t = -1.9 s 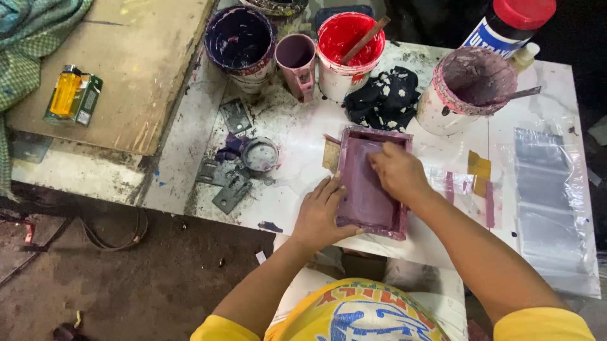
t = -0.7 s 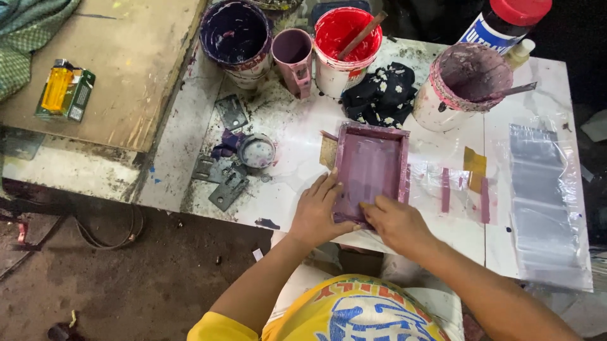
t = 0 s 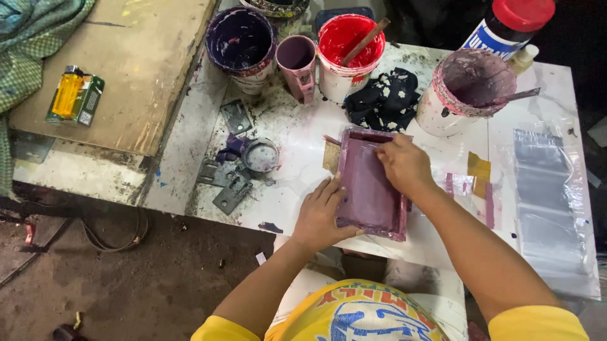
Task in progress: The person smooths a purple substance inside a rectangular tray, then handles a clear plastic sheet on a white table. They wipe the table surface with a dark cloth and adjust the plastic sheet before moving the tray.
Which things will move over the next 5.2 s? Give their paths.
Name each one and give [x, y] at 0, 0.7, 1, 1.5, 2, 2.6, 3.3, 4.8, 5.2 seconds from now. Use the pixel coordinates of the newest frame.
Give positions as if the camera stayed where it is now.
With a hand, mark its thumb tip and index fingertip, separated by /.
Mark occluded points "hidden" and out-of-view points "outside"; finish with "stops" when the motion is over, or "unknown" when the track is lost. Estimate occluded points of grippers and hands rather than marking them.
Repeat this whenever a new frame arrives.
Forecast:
small yellow squeegee: [379, 152] [375, 156] [366, 181] [377, 153] [366, 208] [373, 160] [377, 148] [365, 215] [375, 222]
left hand: [360, 229]/[344, 192] [360, 230]/[343, 191] [361, 229]/[343, 190] [360, 230]/[344, 191] [361, 229]/[343, 190] [359, 229]/[343, 191] [358, 229]/[344, 191] [360, 229]/[343, 191] [356, 217]/[344, 191]
right hand: [377, 154]/[381, 153] [376, 159]/[378, 159] [367, 190]/[366, 190] [379, 153]/[381, 154] [368, 220]/[372, 221] [371, 166]/[376, 166] [378, 149]/[382, 149] [369, 221]/[369, 222] [381, 227]/[377, 219]

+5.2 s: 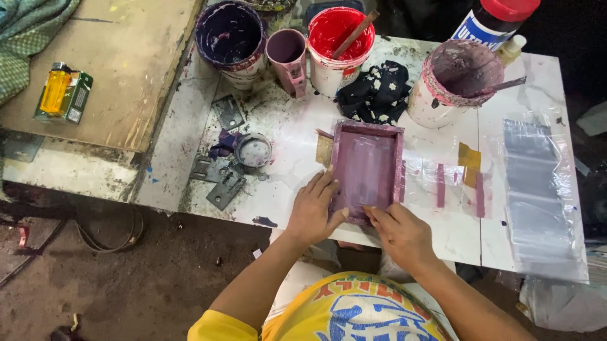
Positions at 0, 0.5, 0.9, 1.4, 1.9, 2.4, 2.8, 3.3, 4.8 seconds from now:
small yellow squeegee: [369, 212] [367, 203] [362, 206] [374, 211] [377, 148] [374, 148] [374, 142] [363, 197] [360, 178]
right hand: [374, 217]/[371, 210] [366, 204]/[366, 201] [367, 211]/[365, 210] [378, 209]/[377, 210] [379, 145]/[383, 142] [373, 150]/[380, 152] [375, 142]/[379, 140] [366, 207]/[368, 207] [361, 187]/[366, 190]

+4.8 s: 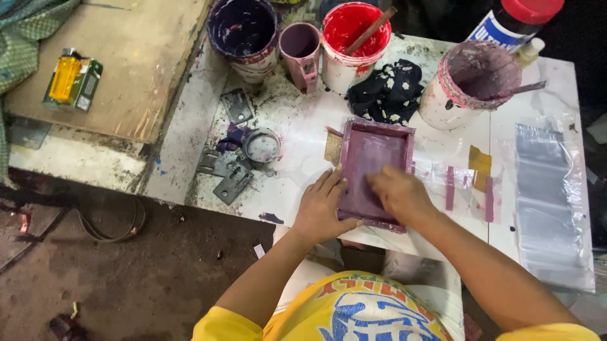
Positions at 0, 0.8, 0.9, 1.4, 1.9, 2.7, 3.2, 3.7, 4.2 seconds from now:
small yellow squeegee: [370, 179] [375, 152] [372, 179] [368, 213] [383, 149] [365, 214] [370, 217] stops
left hand: [360, 222]/[346, 183] [360, 223]/[346, 183] [361, 221]/[347, 184] [354, 212]/[347, 185] [358, 218]/[347, 184] [359, 217]/[346, 184] [350, 207]/[348, 184] [352, 205]/[341, 173] [324, 184]/[317, 164]
right hand: [371, 188]/[375, 191] [374, 164]/[373, 160] [373, 189]/[369, 184] [366, 225]/[367, 224] [382, 151]/[385, 150] [364, 221]/[366, 220] [368, 233]/[376, 213] [466, 232]/[463, 224] [457, 219]/[457, 209]

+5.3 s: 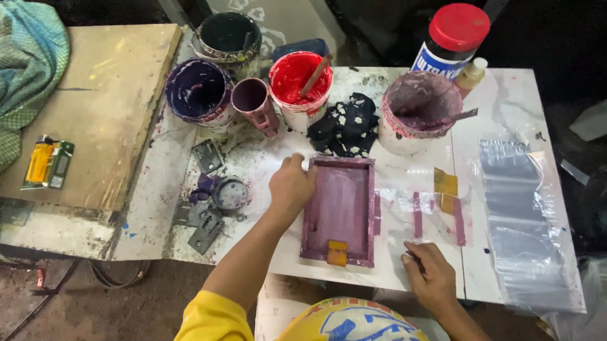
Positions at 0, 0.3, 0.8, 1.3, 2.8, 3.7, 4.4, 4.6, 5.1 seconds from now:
purple screen printing frame: [340, 210] [340, 210] [341, 210] [337, 209] [324, 206] [234, 192] [240, 195] stops
small yellow squeegee: [337, 253] [337, 253] [337, 253] [337, 253] [299, 252] [228, 235] [233, 238] stops
left hand: [313, 167]/[302, 161] [303, 200]/[295, 197] [311, 204]/[298, 199] [311, 204]/[301, 200] [286, 199]/[294, 197] [196, 198]/[203, 194] [213, 190]/[207, 192] [213, 190]/[207, 193] [211, 183]/[196, 183]
right hand: [405, 259]/[405, 244] [392, 261]/[392, 246] [467, 229]/[468, 219] [479, 233]/[465, 218] [475, 229]/[468, 215] [472, 226]/[466, 216] [470, 230]/[464, 217] [470, 230]/[464, 218] [473, 225]/[474, 207]

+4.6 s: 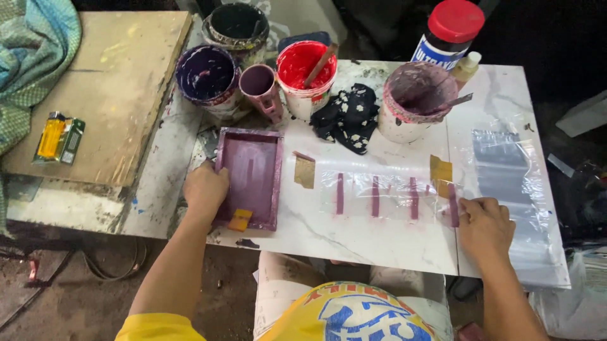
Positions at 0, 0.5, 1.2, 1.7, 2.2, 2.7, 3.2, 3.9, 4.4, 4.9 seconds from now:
dark floral cloth: [346, 117] [346, 117] [351, 111] [338, 118] [301, 127] [299, 125] [299, 124] [299, 130] stops
white tub of mauve ink: [417, 101] [417, 101] [417, 101] [417, 101] [399, 102] [383, 103] [383, 103] [383, 103] [383, 103] [369, 96]
Ultraxol jar with red lid: [447, 36] [447, 36] [447, 36] [447, 36] [447, 36] [447, 36] [447, 36] [447, 36] [407, 35] [387, 36]
left hand: [221, 171]/[215, 175] [221, 164]/[205, 165] [374, 146]/[365, 110] [347, 121]/[349, 118] [305, 131]/[305, 127] [303, 141]/[302, 118] [314, 140]/[312, 120] [337, 141]/[336, 120] [395, 163]/[401, 144] [393, 140]/[379, 124]
right hand: [467, 214]/[461, 203] [470, 207]/[471, 191] [454, 135]/[464, 119] [450, 136]/[458, 120] [424, 126]/[422, 111] [446, 101]/[450, 90] [431, 91]/[446, 78] [414, 83]/[437, 56] [396, 78]/[409, 64] [402, 96]/[400, 82]

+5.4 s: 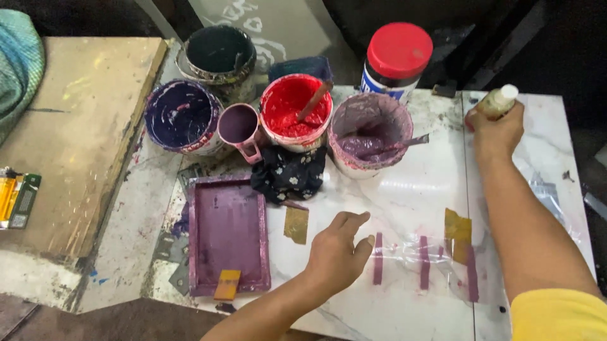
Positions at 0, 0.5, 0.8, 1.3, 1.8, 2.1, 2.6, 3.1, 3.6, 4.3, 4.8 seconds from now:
small bottle with white cap: [492, 106] [422, 93] stops
clear plastic sheet with purple stripes: [400, 260] [400, 260] [400, 260] [395, 260] [396, 259] [397, 261] [400, 262] [399, 260] [452, 243] [514, 142] [503, 129]
left hand: [367, 239]/[367, 215] [351, 248]/[349, 227] [317, 227]/[316, 207] [305, 222]/[304, 224] [313, 220]/[314, 222] [314, 223]/[313, 224] [308, 225]/[317, 219] [318, 221]/[314, 221] [345, 224]/[355, 223] [448, 129]/[455, 123] [429, 113]/[432, 109]
right hand: [472, 118]/[500, 104] [407, 105]/[425, 91] [453, 168]/[449, 157] [479, 254]/[470, 240] [478, 255]/[477, 248] [483, 257]/[482, 253] [491, 260]/[488, 264] [493, 267]/[494, 251] [551, 246]/[564, 235] [605, 144]/outside [576, 122]/[586, 112]

